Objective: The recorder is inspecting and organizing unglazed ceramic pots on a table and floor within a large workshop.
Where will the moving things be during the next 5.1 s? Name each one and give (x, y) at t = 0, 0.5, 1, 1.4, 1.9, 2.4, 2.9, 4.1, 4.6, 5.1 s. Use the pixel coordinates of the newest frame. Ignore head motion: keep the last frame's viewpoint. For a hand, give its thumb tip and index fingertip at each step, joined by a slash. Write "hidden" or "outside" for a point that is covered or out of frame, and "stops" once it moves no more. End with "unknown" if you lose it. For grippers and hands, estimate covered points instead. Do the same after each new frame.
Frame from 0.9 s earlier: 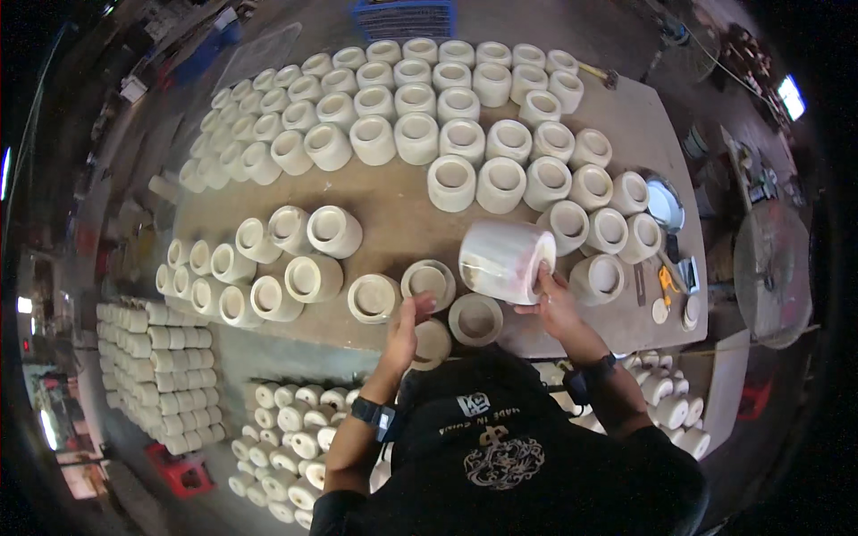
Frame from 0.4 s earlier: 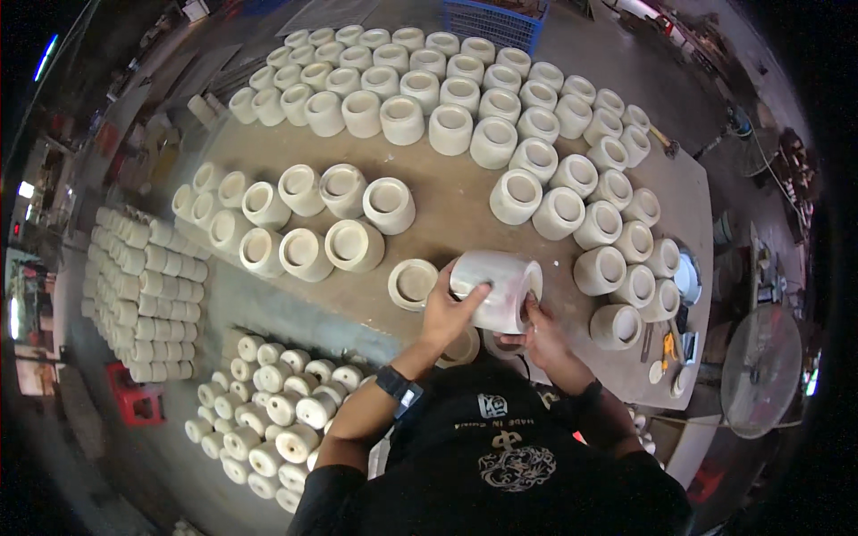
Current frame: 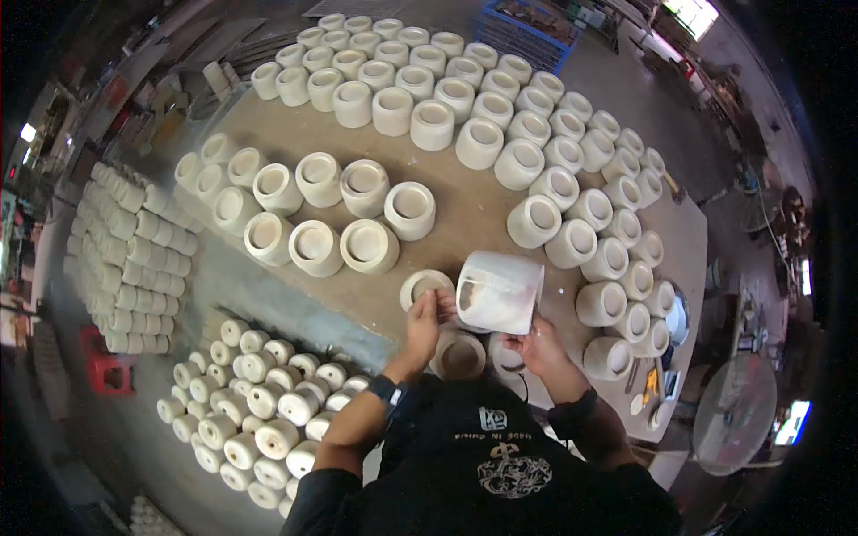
pink-tinged white ceramic pot: (500, 292) (474, 234) (453, 237) (453, 237) (453, 237) (453, 237) (453, 237) hidden hidden hidden
unglazed ceramic pot: (424, 289) (424, 289) (424, 289) (428, 298) (430, 296) (426, 302) (426, 301) (340, 511) outside outside
unglazed ceramic pot: (459, 356) (459, 356) (459, 356) (459, 356) (459, 356) (446, 356) (446, 355) (387, 520) outside outside
unglazed ceramic pot: (482, 306) (482, 306) (482, 306) (482, 306) (486, 304) (491, 308) (490, 308) (395, 347) (270, 503) outside
unglazed ceramic pot: (507, 352) (507, 352) (507, 352) (501, 354) (494, 359) (505, 357) (502, 358) (444, 380) (313, 506) outside
left hand: (429, 293)/(448, 294) (335, 347)/(344, 356) (388, 335)/(375, 317) (413, 304)/(401, 285) (443, 352)/(435, 310) (437, 338)/(435, 313) (429, 346)/(437, 331) (370, 506)/(367, 503) outside outside
right hand: (530, 304)/(508, 306) (494, 233)/(498, 239) (490, 273)/(499, 268) (502, 359)/(515, 345) (486, 333)/(483, 312) (503, 334)/(498, 325) (503, 345)/(497, 327) (438, 352)/(421, 338) (299, 497)/(278, 488) outside

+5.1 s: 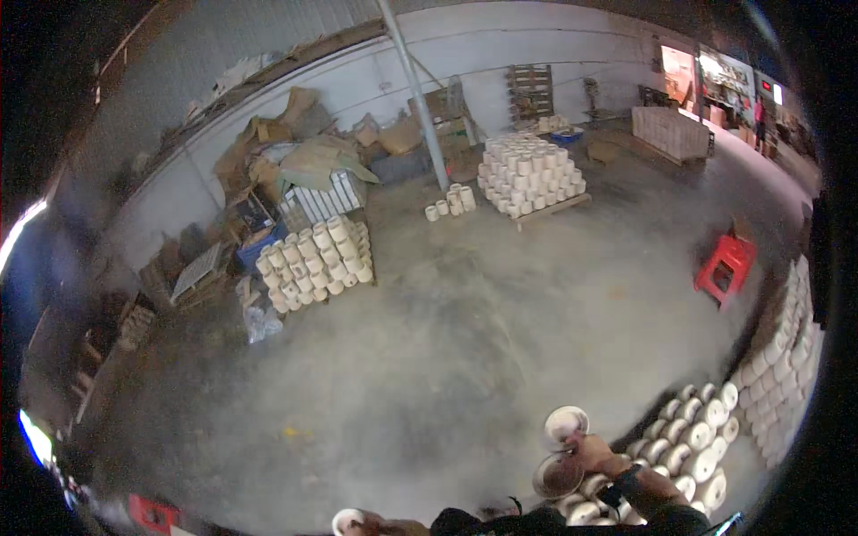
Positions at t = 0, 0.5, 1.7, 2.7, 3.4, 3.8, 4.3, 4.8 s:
unglazed ceramic pot: (351, 523) (332, 445) (374, 247) (424, 195) (437, 216) stops
unglazed ceramic pot: (409, 506) (373, 451) (393, 260) (422, 201) (433, 218) (432, 216) (430, 212) (425, 217)
unglazed ceramic pot: (567, 427) (544, 368) (513, 261) (489, 217) (470, 213) (469, 217) (467, 219) (460, 220)
unglazed ceramic pot: (558, 476) (526, 401) (485, 271) (465, 223) (456, 218) (456, 221) stops
left hand: (379, 534)/(373, 526) (349, 436)/(348, 440) (387, 255)/(386, 252) (427, 200)/(430, 199) (436, 219)/(438, 221) (441, 220)/(445, 218) (439, 214)/(444, 218) (433, 222)/(437, 222)
right hand: (563, 463)/(568, 445) (531, 385)/(541, 369) (490, 256)/(500, 250) (466, 205)/(476, 205) (456, 201)/(461, 200) (457, 203)/(462, 203) (456, 203)/(465, 202) (460, 207)/(470, 207)

